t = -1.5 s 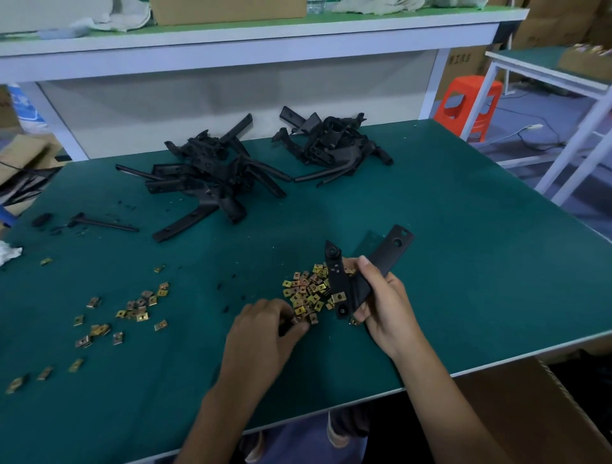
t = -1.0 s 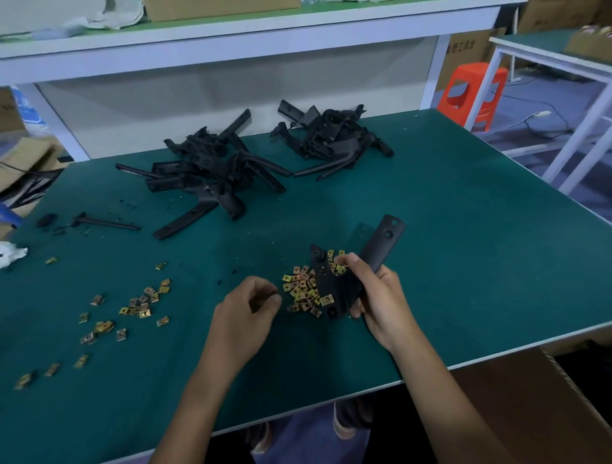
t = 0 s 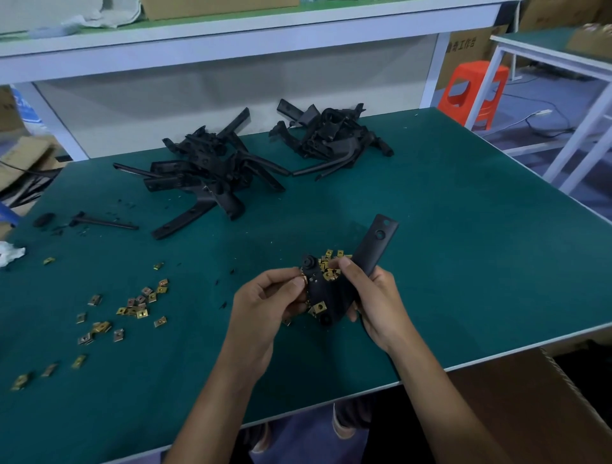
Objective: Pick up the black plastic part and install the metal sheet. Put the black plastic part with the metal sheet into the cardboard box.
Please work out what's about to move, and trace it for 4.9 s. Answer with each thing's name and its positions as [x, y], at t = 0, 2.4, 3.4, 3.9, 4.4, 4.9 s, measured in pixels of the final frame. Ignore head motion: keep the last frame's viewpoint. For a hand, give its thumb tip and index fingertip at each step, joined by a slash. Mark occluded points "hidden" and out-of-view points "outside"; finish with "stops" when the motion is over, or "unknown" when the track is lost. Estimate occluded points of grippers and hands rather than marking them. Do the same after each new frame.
bunch of black plastic parts: [331, 138] [331, 138] hidden hidden [289, 184] [289, 184]

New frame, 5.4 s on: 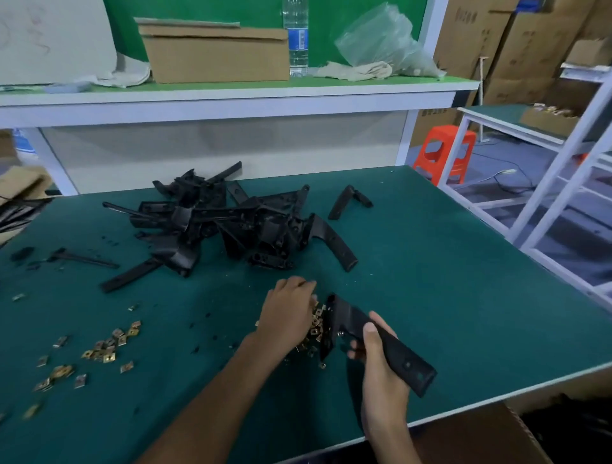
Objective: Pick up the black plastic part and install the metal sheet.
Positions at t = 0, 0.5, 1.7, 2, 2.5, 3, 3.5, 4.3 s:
black L-shaped plastic part: [371, 335] [368, 339] [326, 344] [324, 344] [320, 348] [335, 341] stops
small brass metal clip: hidden hidden [266, 353] [265, 357] [275, 361] [289, 348] [290, 348] [288, 357]
left hand: [311, 293]/[312, 279] [294, 302]/[292, 303] [267, 361]/[267, 352] [271, 366]/[267, 352] [280, 368]/[281, 344] [279, 303]/[280, 298] [267, 311]/[270, 305] [267, 330]/[274, 324]
right hand: [369, 325]/[369, 312] [362, 325]/[356, 313] [311, 333]/[312, 318] [310, 334]/[311, 317] [304, 337]/[306, 323] [324, 327]/[318, 315] [325, 330]/[318, 320] [322, 334]/[317, 324]

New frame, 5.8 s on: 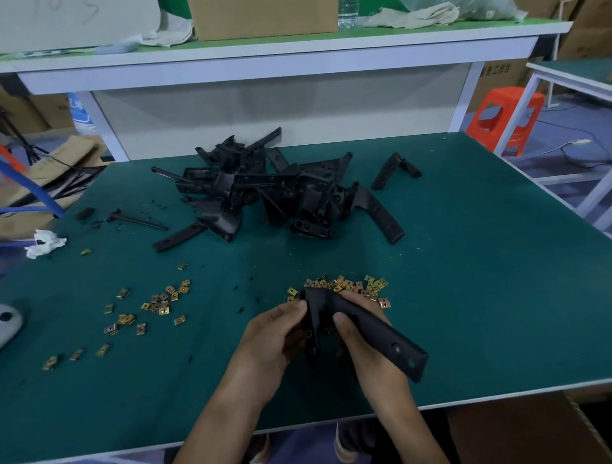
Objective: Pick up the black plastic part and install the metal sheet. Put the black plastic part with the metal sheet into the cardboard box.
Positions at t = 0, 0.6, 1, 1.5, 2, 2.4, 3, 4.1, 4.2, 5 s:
black L-shaped plastic part: [356, 320] [342, 314] [393, 333] hidden hidden hidden hidden hidden hidden hidden
black L-shaped plastic part: [376, 209] [376, 209] [376, 209] [376, 209] [376, 209] [388, 210] [478, 317] [398, 317] [398, 319] [392, 323]
left hand: [308, 302]/[319, 305] [303, 296]/[310, 312] [348, 305]/[355, 317] [407, 332]/[422, 329] [264, 312]/[274, 303] [219, 334]/[228, 324] [375, 329]/[374, 329] [317, 321]/[322, 329] [324, 330]/[327, 329] [337, 335]/[334, 321]
right hand: [339, 317]/[340, 300] [336, 326]/[353, 285] [416, 373]/[415, 331] outside [441, 273]/[441, 265] [411, 216]/[416, 229] [510, 299]/[520, 306] [382, 310]/[385, 295] [379, 312]/[388, 302] [372, 317]/[382, 305]

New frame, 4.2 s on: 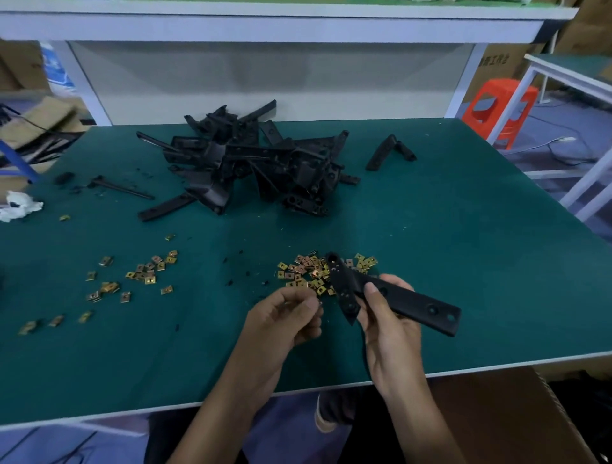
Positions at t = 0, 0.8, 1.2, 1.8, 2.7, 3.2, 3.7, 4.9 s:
black L-shaped plastic part: [387, 295] [381, 298] [379, 298] [433, 297] [409, 293] [405, 295] [403, 295] [390, 299]
small brass metal clip: [318, 301] [319, 300] [320, 301] [423, 294] [383, 305] [375, 310] [370, 312] [350, 318]
left hand: [315, 302]/[317, 301] [327, 307]/[325, 294] [327, 309]/[323, 294] [344, 259]/[350, 265] [326, 267]/[344, 270] [340, 295]/[345, 287] [342, 292]/[339, 282] [336, 294]/[334, 274]
right hand: [370, 287]/[379, 278] [362, 291]/[373, 281] [359, 291]/[370, 281] [421, 284]/[415, 279] [394, 284]/[397, 272] [390, 289]/[389, 275] [386, 290]/[390, 276] [373, 295]/[377, 281]

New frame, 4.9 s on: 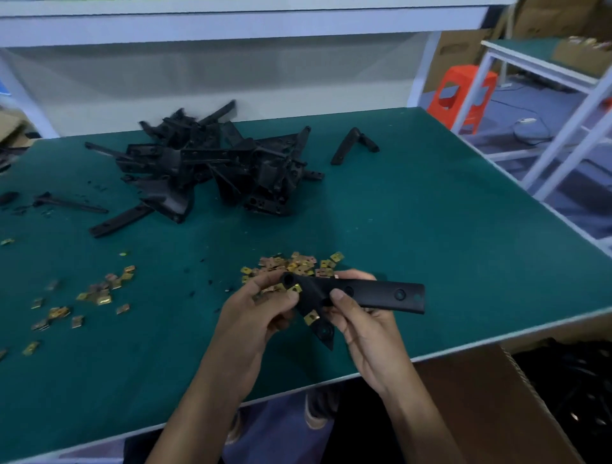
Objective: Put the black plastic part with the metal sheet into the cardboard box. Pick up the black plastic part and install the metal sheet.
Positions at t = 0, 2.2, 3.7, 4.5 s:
black L-shaped plastic part: [351, 141] hidden [401, 284] [396, 281]

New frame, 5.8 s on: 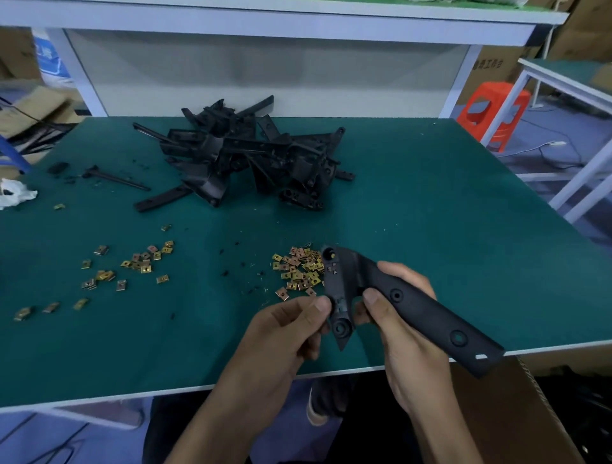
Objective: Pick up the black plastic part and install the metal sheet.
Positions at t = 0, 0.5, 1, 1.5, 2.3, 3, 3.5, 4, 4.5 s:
black L-shaped plastic part: [402, 298] [424, 274] [468, 253] [454, 271] [390, 311] [377, 309] stops
small brass metal clip: [327, 302] [369, 261] [411, 229] [395, 250] [338, 302] [325, 312] stops
left hand: [330, 306]/[334, 326] [350, 294]/[367, 319] [412, 364]/[426, 336] [364, 321]/[395, 318] [321, 309]/[317, 311] [296, 281]/[303, 277] [308, 289]/[307, 280] [300, 288]/[303, 277] [302, 288]/[303, 277]
right hand: [375, 285]/[385, 264] [388, 260]/[398, 238] [438, 234]/[452, 213] [426, 254]/[434, 234] [367, 299]/[371, 283] [354, 300]/[354, 281] stops

